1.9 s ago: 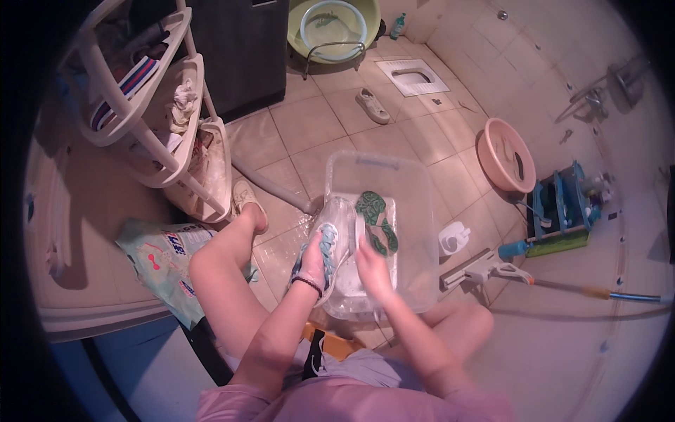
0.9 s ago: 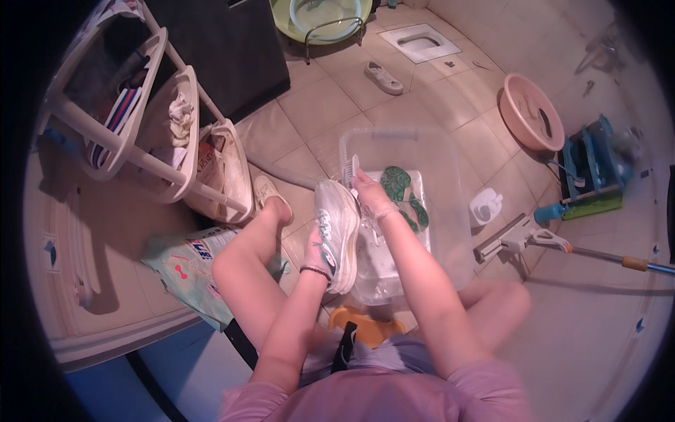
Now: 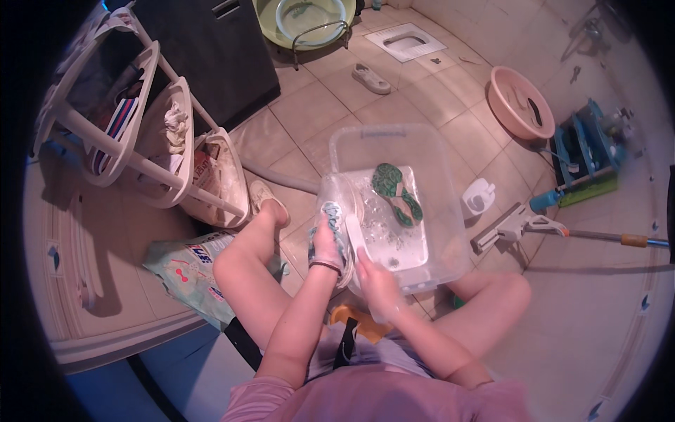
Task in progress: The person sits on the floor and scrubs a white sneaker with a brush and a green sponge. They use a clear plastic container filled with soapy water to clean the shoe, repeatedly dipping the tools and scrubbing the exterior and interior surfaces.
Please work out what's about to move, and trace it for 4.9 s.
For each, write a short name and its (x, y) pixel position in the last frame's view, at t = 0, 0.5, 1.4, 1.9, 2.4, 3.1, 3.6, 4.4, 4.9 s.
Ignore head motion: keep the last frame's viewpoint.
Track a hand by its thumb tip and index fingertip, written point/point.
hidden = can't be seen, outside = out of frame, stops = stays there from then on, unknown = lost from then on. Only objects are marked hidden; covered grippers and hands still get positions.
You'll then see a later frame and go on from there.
white sneaker with green sole: (336, 226) (351, 217) (348, 217) (343, 222) (345, 217) stops
white scrub brush: (356, 241) (365, 241) (363, 216) (351, 197) (360, 189) (367, 247) (371, 263) (379, 178) (373, 167)
left hand: (323, 212)/(342, 212) (340, 208)/(354, 214) (332, 207)/(345, 214) (333, 209)/(347, 211) stops
right hand: (358, 267)/(358, 250) (368, 268)/(368, 249) (371, 237)/(369, 223) (357, 220)/(356, 206) (361, 213)/(363, 199) (368, 263)/(371, 247) (370, 276)/(374, 258) (380, 200)/(383, 187) (375, 187)/(374, 179)

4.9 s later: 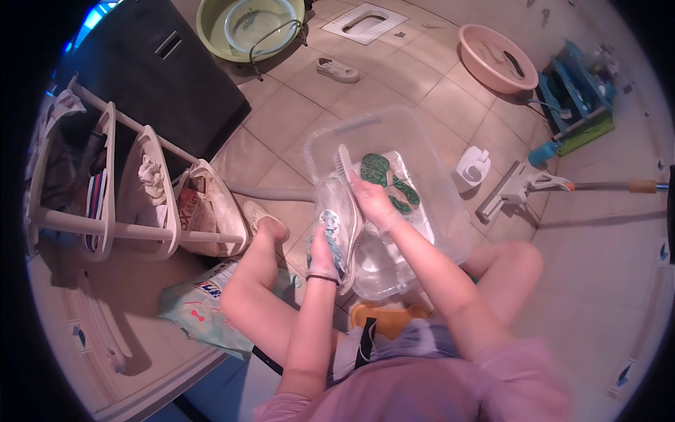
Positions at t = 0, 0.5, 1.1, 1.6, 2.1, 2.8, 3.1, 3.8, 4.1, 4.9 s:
white sneaker with green sole: (336, 226) (333, 228) (332, 231) (333, 227) (329, 232) (322, 229) (323, 229) (312, 236) (310, 236) (317, 233)
white scrub brush: (347, 169) (347, 173) (355, 180) (355, 167) (344, 168) (348, 280) (354, 231) (342, 261) (344, 264) (346, 221)
left hand: (323, 220)/(336, 217) (319, 222)/(332, 218) (318, 222)/(334, 217) (320, 218)/(337, 215) (319, 218)/(335, 214) (309, 222)/(327, 215) (309, 217)/(327, 209) (299, 229)/(310, 218) (297, 229)/(310, 217) (304, 220)/(317, 209)
right hand: (354, 189)/(352, 179) (352, 192)/(349, 182) (358, 210)/(358, 196) (352, 189)/(352, 180) (341, 197)/(344, 182) (348, 291)/(350, 272) (349, 255)/(351, 241) (345, 285)/(343, 264) (348, 283)/(347, 261) (344, 248)/(346, 234)

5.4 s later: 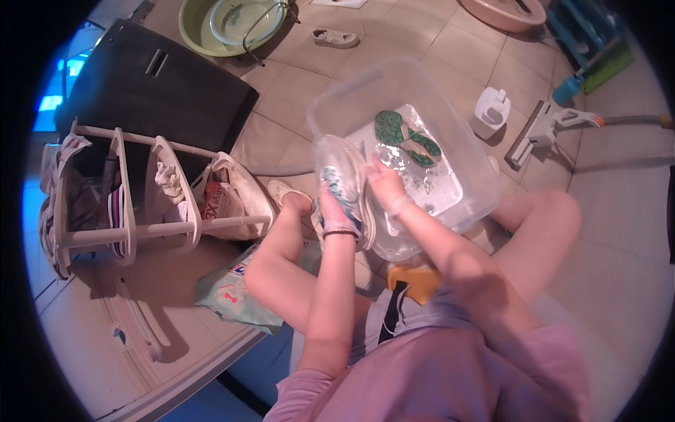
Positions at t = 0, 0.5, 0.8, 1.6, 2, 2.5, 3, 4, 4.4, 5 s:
white sneaker with green sole: (342, 188) (357, 185) (357, 196) (361, 181) (350, 179) (355, 181) (352, 170) (354, 207) (377, 235) (384, 226)
white scrub brush: (370, 158) (411, 169) (391, 171) (398, 120) (383, 151) (402, 105) (355, 190) (408, 171) (389, 220) (359, 244)
left hand: (326, 180)/(341, 171) (370, 192)/(376, 193) (370, 200)/(373, 192) (362, 197)/(379, 192) (346, 196)/(365, 179) (348, 195)/(375, 178) (331, 196)/(359, 177) (352, 218)/(368, 209) (410, 244)/(406, 234) (404, 250)/(403, 239)
right hand: (366, 172)/(374, 159) (413, 191)/(416, 162) (394, 190)/(398, 166) (392, 158)/(395, 131) (392, 175)/(389, 145) (402, 138)/(404, 111) (374, 203)/(369, 173) (429, 178)/(421, 162) (405, 223)/(396, 211) (379, 246)/(369, 233)

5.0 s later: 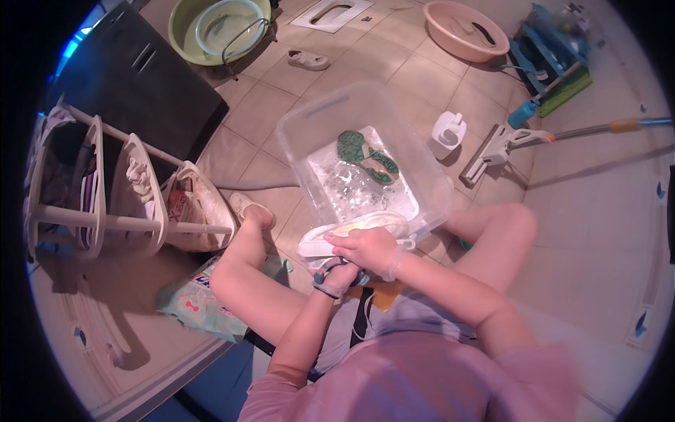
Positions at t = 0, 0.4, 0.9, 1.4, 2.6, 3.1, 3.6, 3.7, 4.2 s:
white scrub brush: (324, 248) (366, 235) (386, 235) (390, 233) (354, 223) (345, 223) (383, 215) (417, 208) (382, 209)
left hand: (366, 258)/(365, 248) (372, 260)/(374, 251) (380, 257)/(381, 249) (381, 258)/(383, 251) (373, 250)/(375, 246) (374, 255)/(378, 249) (373, 251)/(374, 248) (376, 250)/(376, 247) (359, 240)/(367, 237)
right hand: (343, 251)/(333, 238) (375, 236)/(368, 226) (388, 238)/(380, 227) (392, 239)/(383, 227) (369, 219)/(367, 215) (357, 219)/(354, 212) (389, 212)/(389, 206) (412, 208)/(414, 203) (387, 206)/(389, 207)

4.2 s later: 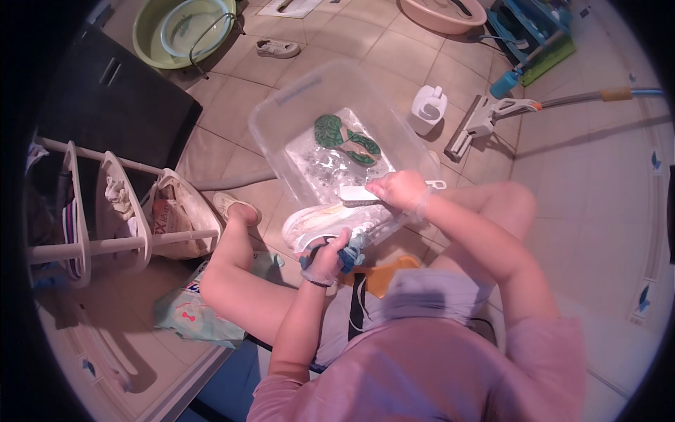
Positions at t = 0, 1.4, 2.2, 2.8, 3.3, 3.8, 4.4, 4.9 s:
white sneaker with green sole: (335, 225) (330, 216) (339, 223) (348, 227) (347, 230) (348, 228) (342, 238) (339, 239)
white scrub brush: (365, 193) (386, 172) (384, 188) (398, 203) (372, 220) (381, 178) (346, 220) (347, 212)
left hand: (344, 229)/(352, 225) (335, 210)/(342, 221) (370, 238)/(362, 227) (381, 250)/(375, 234) (390, 251)/(381, 235) (387, 249)/(380, 234) (388, 250)/(390, 239) (388, 248)/(386, 233)
right hand: (369, 190)/(372, 190) (396, 163)/(407, 175) (389, 177)/(405, 184) (398, 198)/(409, 203) (375, 210)/(388, 212) (382, 193)/(386, 200) (366, 229)/(373, 223) (367, 225)/(371, 217)

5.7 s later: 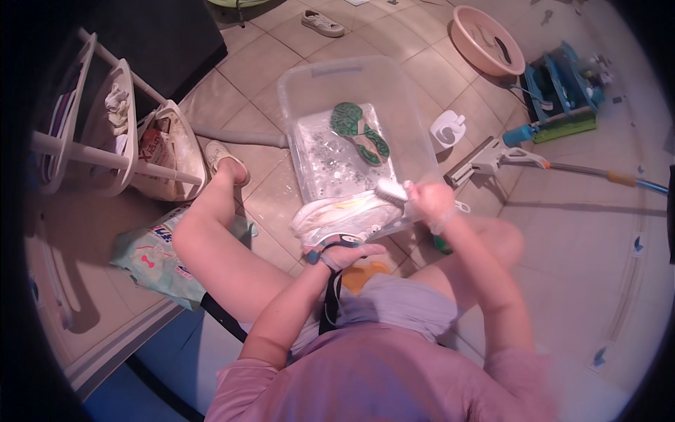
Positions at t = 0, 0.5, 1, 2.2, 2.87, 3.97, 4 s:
white sneaker with green sole: (344, 219) (341, 220) (345, 218) (282, 220) (262, 226) (267, 215) (264, 216)
white scrub brush: (399, 192) (382, 197) (397, 190) (333, 182) (278, 214) (309, 175) (297, 187)
left hand: (381, 247)/(375, 233) (381, 245)/(374, 234) (379, 244)/(370, 234) (271, 191)/(297, 194) (244, 196)/(267, 196) (243, 189)/(263, 190) (241, 190)/(261, 190)
right hand: (401, 191)/(410, 198) (391, 192)/(395, 204) (409, 185)/(418, 200) (340, 188)/(343, 195) (303, 195)/(313, 202) (322, 172)/(326, 180) (312, 180)/(317, 187)

